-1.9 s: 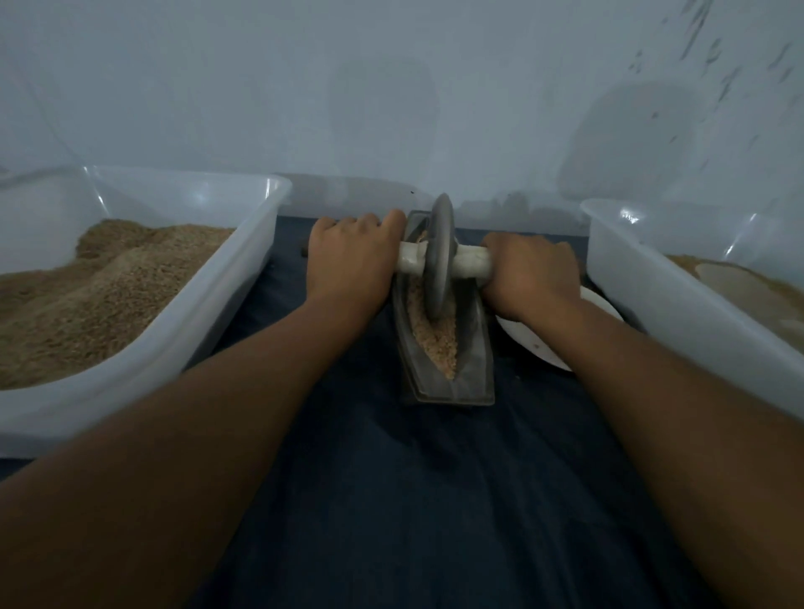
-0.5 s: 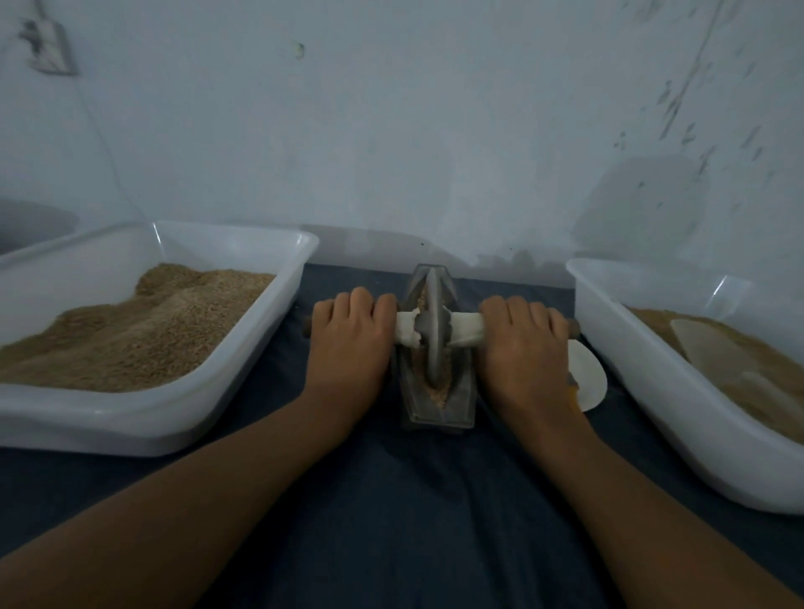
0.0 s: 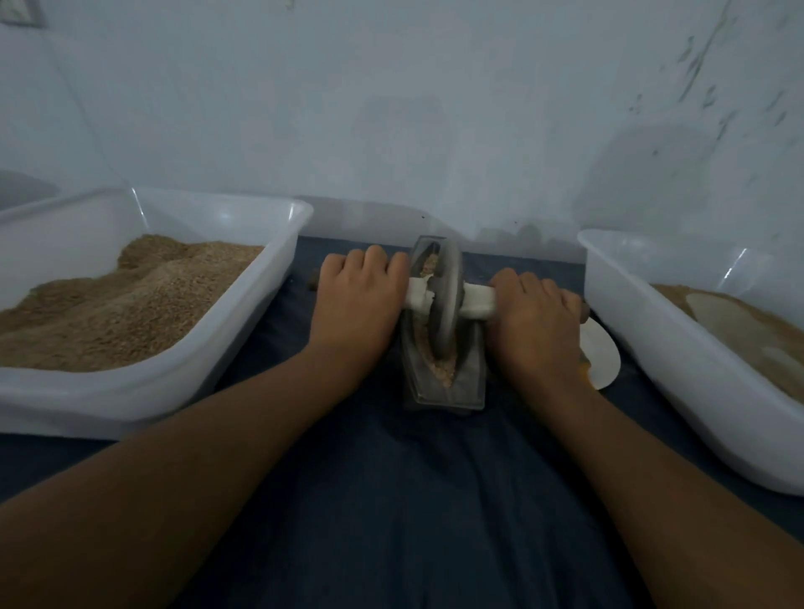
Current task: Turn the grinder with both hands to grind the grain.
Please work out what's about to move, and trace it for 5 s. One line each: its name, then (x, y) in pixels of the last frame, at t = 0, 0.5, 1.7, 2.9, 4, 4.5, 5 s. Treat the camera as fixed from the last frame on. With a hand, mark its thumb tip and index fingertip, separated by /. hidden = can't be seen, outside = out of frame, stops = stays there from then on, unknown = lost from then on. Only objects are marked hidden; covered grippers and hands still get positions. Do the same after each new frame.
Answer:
metal grinding wheel with white-wrapped handles: (446, 298) (444, 274) (440, 300) (449, 295) (441, 294) (437, 273) (442, 270)
left hand: (382, 290)/(391, 272) (392, 262)/(395, 253) (377, 305)/(382, 288) (388, 295)/(395, 273) (379, 302)/(385, 275) (379, 280)/(385, 261) (387, 268)/(386, 254)
right hand: (498, 306)/(501, 300) (482, 298)/(487, 283) (494, 310)/(499, 301) (505, 309)/(496, 290) (480, 310)/(487, 289) (480, 295)/(481, 279) (480, 294)/(476, 277)

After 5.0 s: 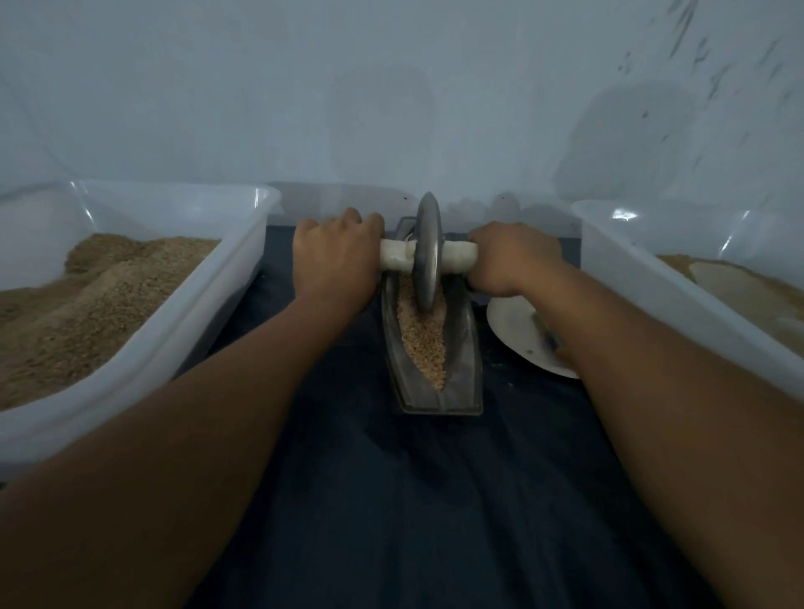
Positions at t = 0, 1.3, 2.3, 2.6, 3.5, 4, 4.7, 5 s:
metal grinding wheel with white-wrapped handles: (427, 255) (430, 272) (429, 266) (433, 281) (430, 268) (430, 253) (432, 281) (433, 288)
left hand: (367, 257)/(365, 241) (357, 269)/(360, 258) (356, 259)/(360, 254) (353, 277)/(357, 269) (357, 257)/(362, 252) (360, 240)/(364, 237) (352, 274)/(358, 263) (343, 278)/(354, 277)
right hand: (471, 278)/(465, 260) (470, 291)/(481, 278) (476, 279)/(482, 272) (486, 292)/(494, 282) (476, 281)/(482, 274) (473, 278)/(481, 264) (494, 287)/(497, 286) (507, 292)/(505, 293)

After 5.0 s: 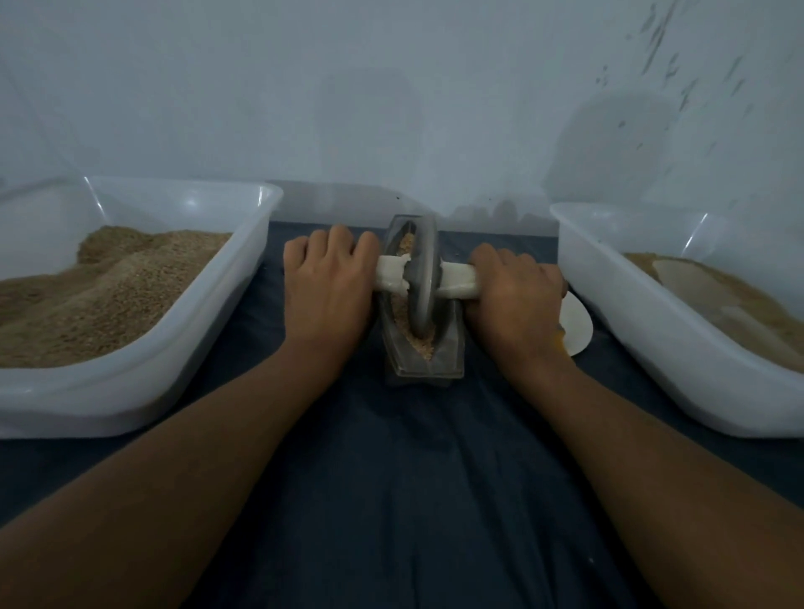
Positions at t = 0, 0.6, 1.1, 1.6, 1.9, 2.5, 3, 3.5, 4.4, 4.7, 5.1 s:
metal grinding wheel with white-wrapped handles: (423, 276) (422, 265) (418, 250) (421, 258) (423, 272) (424, 272) (421, 252) (422, 245) (420, 277) (425, 281) (422, 261)
left hand: (344, 267)/(353, 266) (354, 251)/(355, 252) (357, 240)/(360, 234) (353, 252)/(357, 245) (349, 265)/(355, 260) (348, 264)/(354, 263) (359, 242)/(361, 238) (361, 233)/(366, 230) (348, 289)/(350, 269) (348, 290)/(352, 270) (355, 261)/(360, 245)
right hand: (489, 281)/(487, 282) (471, 274)/(475, 267) (458, 277)/(462, 257) (467, 267)/(471, 263) (480, 278)/(483, 274) (473, 276)/(482, 274) (460, 268)/(462, 255) (455, 270)/(463, 254) (479, 285)/(483, 280) (480, 285)/(485, 283) (466, 274)/(471, 267)

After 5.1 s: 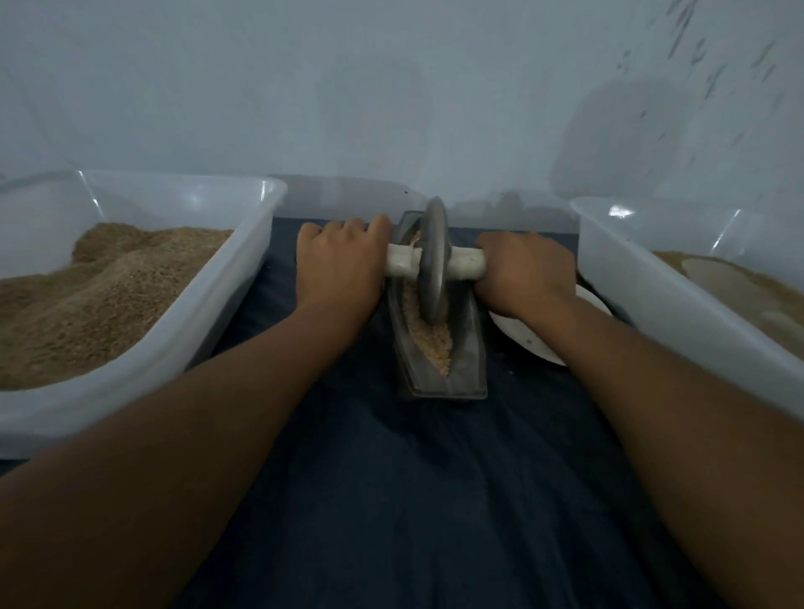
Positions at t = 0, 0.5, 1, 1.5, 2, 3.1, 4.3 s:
metal grinding wheel with white-wrapped handles: (435, 261) (434, 243) (436, 264) (441, 284) (434, 272) (435, 255) (441, 278)
left hand: (364, 261)/(369, 244) (369, 233)/(374, 222) (365, 259)/(368, 247) (358, 278)/(364, 269) (357, 264)/(362, 260) (365, 239)/(368, 240) (362, 261)/(374, 253)
right hand: (481, 274)/(487, 268) (475, 268)/(482, 255) (482, 277)/(490, 273) (501, 298)/(507, 294) (483, 283)/(492, 280) (476, 271)/(479, 263) (491, 306)/(504, 294)

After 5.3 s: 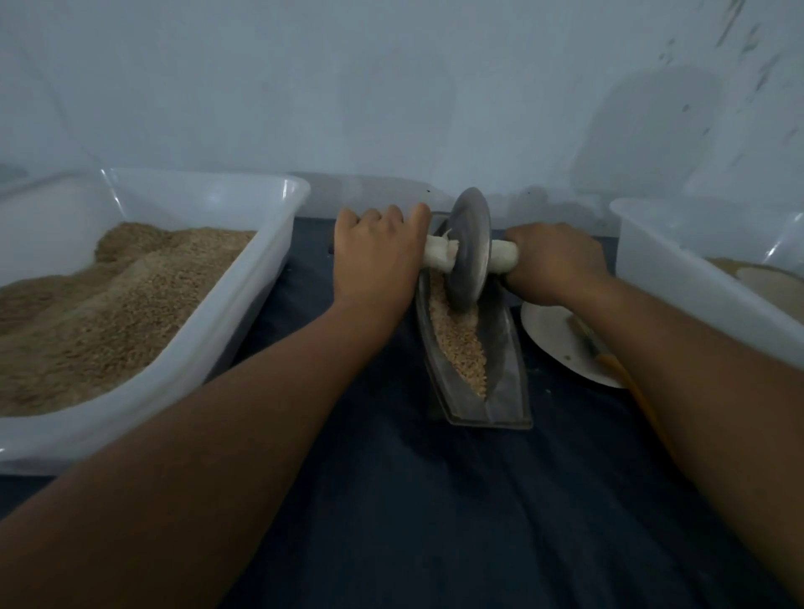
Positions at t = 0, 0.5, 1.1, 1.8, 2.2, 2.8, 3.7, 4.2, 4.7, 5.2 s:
metal grinding wheel with white-wrapped handles: (469, 251) (470, 270) (467, 293) (464, 272) (464, 254) (463, 264) (476, 292) (470, 279) (463, 262) (459, 249)
left hand: (401, 237)/(406, 227) (390, 255)/(401, 254) (387, 295)/(394, 274) (389, 278)/(395, 262) (398, 251)/(399, 239) (398, 250)/(402, 242) (389, 291)/(403, 267) (393, 278)/(400, 267) (386, 253)/(395, 248) (393, 239)/(398, 237)
right hand: (501, 274)/(502, 260) (511, 284)/(520, 277) (538, 309)/(546, 301) (502, 280)/(512, 272) (505, 273)/(502, 259) (524, 281)/(532, 268) (520, 312)/(534, 301) (502, 286)/(511, 285) (506, 279)/(506, 268) (504, 277)/(506, 262)

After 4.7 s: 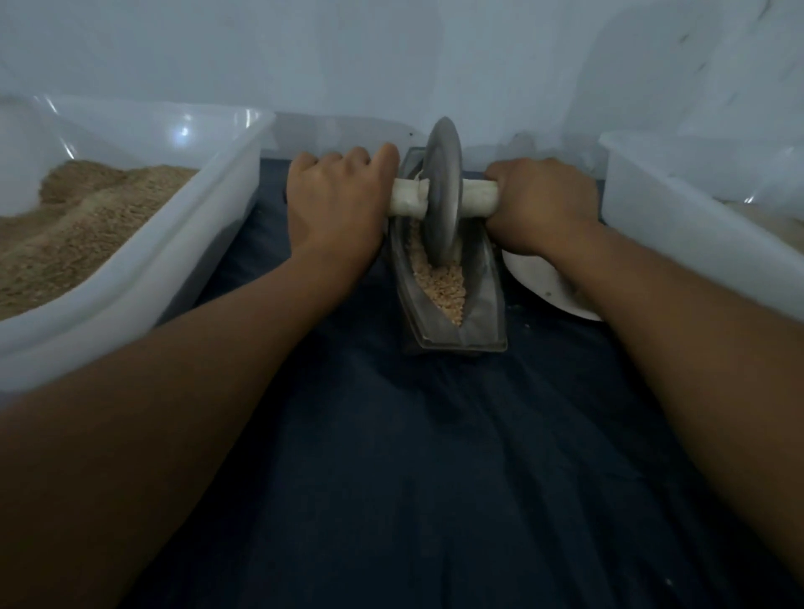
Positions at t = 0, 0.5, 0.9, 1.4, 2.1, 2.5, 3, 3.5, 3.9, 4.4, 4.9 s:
metal grinding wheel with white-wrapped handles: (442, 195) (439, 182) (442, 182) (446, 199) (454, 221) (450, 220) (441, 205) (437, 192) (441, 203) (447, 221) (448, 217)
left hand: (359, 184)/(369, 178) (368, 171)/(372, 168) (368, 164)/(374, 168) (366, 185)/(371, 184) (353, 203)/(368, 198) (354, 199)/(367, 200) (366, 200)/(371, 192) (373, 192)/(372, 184) (360, 189)/(368, 188) (362, 213)/(368, 206) (363, 207)/(371, 200)
right hand: (488, 215)/(489, 202) (487, 213)/(488, 198) (489, 213)/(485, 197) (490, 222)/(496, 209) (515, 231)/(524, 227) (516, 225)/(522, 225) (490, 225)/(499, 212) (485, 224)/(494, 212) (487, 224)/(496, 205) (504, 235)/(513, 223) (502, 228)/(516, 223)

